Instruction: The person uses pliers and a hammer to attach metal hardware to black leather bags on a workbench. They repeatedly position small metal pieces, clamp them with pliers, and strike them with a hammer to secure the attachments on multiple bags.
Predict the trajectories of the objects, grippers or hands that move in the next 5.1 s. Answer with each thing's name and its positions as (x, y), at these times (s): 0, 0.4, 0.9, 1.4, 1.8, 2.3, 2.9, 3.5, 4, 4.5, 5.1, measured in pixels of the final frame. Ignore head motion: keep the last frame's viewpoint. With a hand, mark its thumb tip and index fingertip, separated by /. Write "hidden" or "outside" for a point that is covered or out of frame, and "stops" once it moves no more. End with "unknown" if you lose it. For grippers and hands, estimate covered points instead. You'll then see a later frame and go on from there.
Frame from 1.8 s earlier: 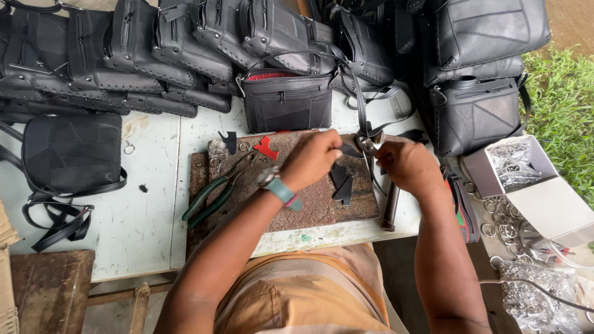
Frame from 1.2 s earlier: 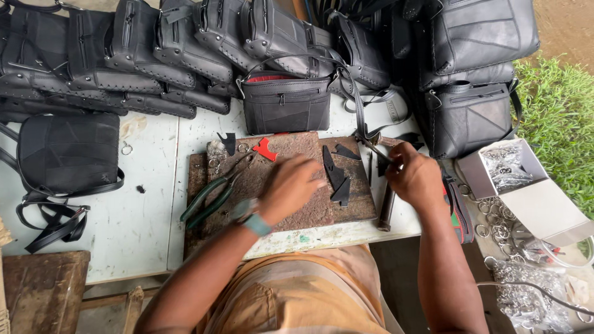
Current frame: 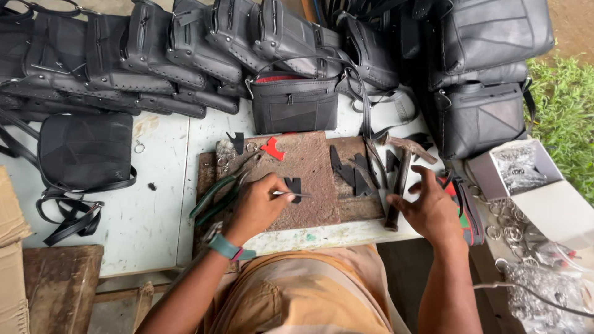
claw hammer: (401, 176) (406, 176) (405, 169) (405, 169) (405, 169) (405, 169) (420, 165) (477, 135) (465, 131) (442, 147) (401, 166)
thin metal hole punch: (291, 194) (280, 195) (292, 185) (283, 176) (316, 193) (273, 193) (255, 207) (328, 200) (329, 199) (328, 200) (335, 198)
black leather tab: (347, 173) (347, 173) (347, 165) (313, 183) (317, 190) (306, 184) stops
long black leather tab: (335, 159) (335, 159) (335, 159) (335, 159) (336, 165) (321, 194) stops
left hand: (292, 196)/(285, 191) (271, 200)/(274, 195) (295, 189)/(295, 174) (290, 185)/(285, 177) (314, 194)/(316, 185) (284, 189)/(281, 189) (268, 212)/(266, 210) (332, 199)/(327, 196) (334, 204)/(329, 200) (333, 203)/(330, 199) (337, 209)/(335, 204)
right hand: (386, 200)/(411, 168) (392, 198)/(417, 158) (351, 173)/(349, 148) (334, 164)/(328, 150) (342, 172)/(336, 153) (335, 181)/(331, 153) (417, 176)/(422, 156) (439, 145)/(445, 151) (432, 143)/(449, 153) (413, 153)/(426, 146) (399, 173)/(408, 166)

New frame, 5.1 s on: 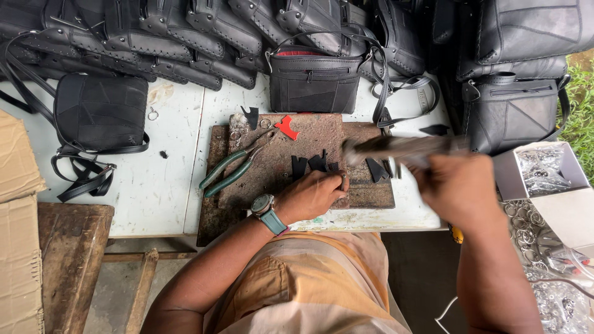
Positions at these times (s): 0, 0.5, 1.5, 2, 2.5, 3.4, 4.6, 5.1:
claw hammer: (416, 154) (411, 173) (438, 116) (477, 119) (518, 53) (402, 115) (400, 102) (383, 101)
thin metal hole punch: (343, 183) (342, 186) (320, 161) (321, 163) (323, 161) (318, 152) (295, 168) (294, 168)
left hand: (344, 193)/(342, 189) (346, 196)/(343, 191) (325, 171)/(321, 166) (324, 172)/(321, 166) (324, 175)/(318, 170) (327, 164)/(314, 164) (299, 176)/(294, 170) (299, 180)/(294, 175)
right hand: (413, 162)/(423, 156) (434, 168)/(434, 161) (417, 131)/(434, 115) (446, 126)/(459, 120) (463, 102)/(469, 99) (405, 133)/(414, 120) (379, 123)/(389, 118) (391, 121)/(392, 113)

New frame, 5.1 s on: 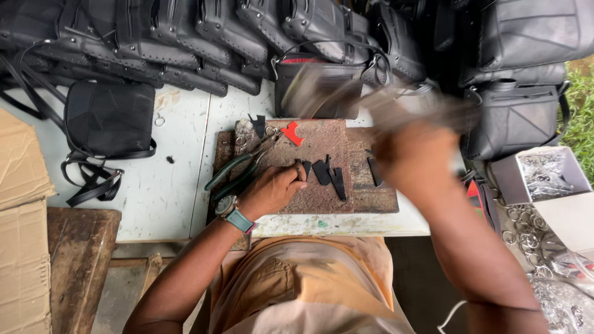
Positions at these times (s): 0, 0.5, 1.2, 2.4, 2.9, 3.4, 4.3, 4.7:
claw hammer: (390, 107) (456, 153) (461, 161) (435, 148) stops
green-handled pliers: (244, 164) (244, 164) (244, 164) (259, 149) (238, 165) (245, 157) stops
steel slip-joint pliers: (396, 154) (396, 154) (396, 154) (396, 154) (391, 151) (419, 146) (455, 147) (423, 157)
thin metal hole punch: (300, 173) (296, 149) (401, 167) hidden hidden (406, 152) stops
left hand: (305, 184)/(300, 179) (308, 161)/(299, 162) (394, 163)/(400, 165) (270, 152)/(272, 141) (233, 195)/(221, 169) (264, 191)/(265, 188) (277, 186)/(284, 182) (265, 183)/(277, 177)
right hand: (397, 126)/(399, 118) (437, 170)/(453, 146) (439, 177)/(459, 142) (377, 164)/(393, 161) (409, 152)/(408, 155) (455, 178)/(450, 179) (450, 186)/(449, 172) (430, 191)/(423, 197)

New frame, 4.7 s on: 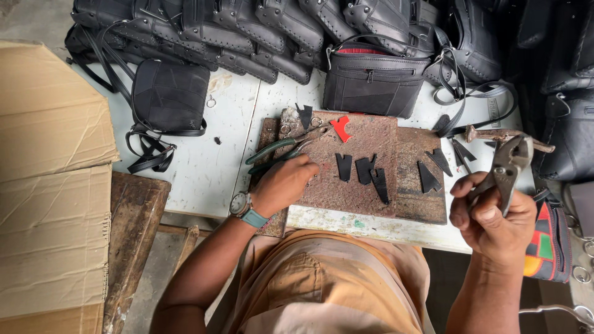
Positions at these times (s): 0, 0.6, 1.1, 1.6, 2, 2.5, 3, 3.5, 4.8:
green-handled pliers: (288, 148) (288, 148) (288, 148) (288, 148) (288, 148) (305, 139) (289, 141) (343, 157) (356, 158)
steel slip-joint pliers: (504, 173) (494, 164) (451, 178) (464, 177) (479, 178) (461, 181) (450, 162) (502, 164) (549, 170)
small metal jump ring: hidden (351, 152) (383, 152) (385, 152) (384, 151) (394, 150) (410, 144) (395, 144) (404, 146)
left hand: (303, 176)/(315, 171) (344, 153)/(347, 152) (373, 159)/(372, 153) (378, 159)/(379, 153) (377, 157)/(378, 152) (325, 148)/(323, 123) (276, 164)/(273, 138) (314, 183)/(323, 173) (319, 176)/(319, 168)
right hand: (490, 209)/(479, 214) (449, 199)/(429, 209) (387, 191)/(390, 185) (389, 192)/(398, 185) (393, 194)/(402, 185) (402, 188)/(430, 194) (428, 170)/(443, 166) (443, 169)/(452, 154) (462, 164)/(472, 156)

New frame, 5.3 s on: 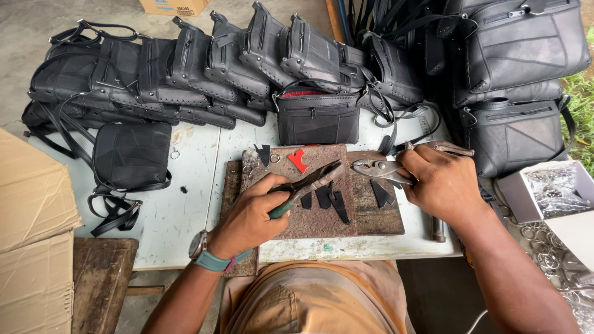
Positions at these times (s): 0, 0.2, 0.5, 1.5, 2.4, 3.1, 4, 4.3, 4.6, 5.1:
green-handled pliers: (304, 186) (305, 188) (305, 187) (299, 189) (304, 186) (295, 185) (296, 180) (295, 179) (293, 182) (292, 185)
steel slip-joint pliers: (381, 171) (379, 173) (377, 173) (374, 178) (375, 170) (369, 168) (374, 169) (372, 167) (368, 169) (367, 172)
small metal jump ring: (350, 164) (348, 168) (347, 169) (343, 177) (345, 168) (339, 165) (343, 164) (342, 162) (337, 165) (336, 172)
left hand: (286, 212)/(290, 201) (285, 214)/(292, 199) (282, 212)/(287, 202) (272, 209)/(278, 198) (287, 212)/(288, 204) (273, 212)/(277, 201) (270, 201)/(276, 192) (274, 205)/(277, 194) (271, 208)/(274, 196) (266, 209)/(272, 196)
right hand: (403, 175)/(405, 163) (402, 176)/(404, 165) (404, 176)/(403, 165) (394, 179)/(394, 166) (397, 171)/(401, 163) (392, 171)/(393, 161) (393, 173)/(395, 161) (395, 176)/(394, 161) (391, 171)/(395, 163) (393, 171)/(395, 162)

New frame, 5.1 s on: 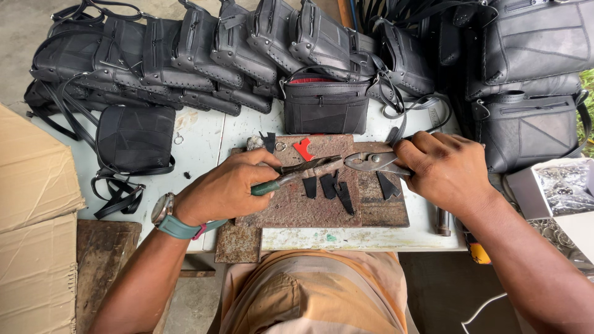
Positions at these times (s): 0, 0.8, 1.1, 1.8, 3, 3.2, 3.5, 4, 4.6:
green-handled pliers: (298, 173) (306, 171) (300, 172) (291, 177) (330, 124) (319, 127) (337, 122) (340, 121) (338, 125)
steel slip-joint pliers: (374, 162) (365, 165) (366, 162) (367, 171) (361, 167) (366, 163) (365, 167) (364, 168) (363, 173)
small metal jump ring: (343, 161) (339, 153) (338, 152) (336, 172) (339, 153) (348, 145) (344, 150) (344, 150) (341, 158)
left hand: (271, 196)/(277, 183) (290, 192)/(289, 188) (285, 200)/(287, 190) (256, 193)/(260, 186) (333, 161)/(328, 156) (329, 161)/(327, 158) (339, 157)/(338, 149) (340, 157)/(336, 148) (337, 164)/(337, 157)
right hand: (401, 162)/(404, 153) (379, 177)/(379, 163) (386, 173)/(386, 157) (391, 170)/(389, 157) (361, 177)/(369, 171) (361, 173)/(371, 171) (360, 177)/(371, 176) (360, 179)/(370, 177) (362, 183)/(371, 177)

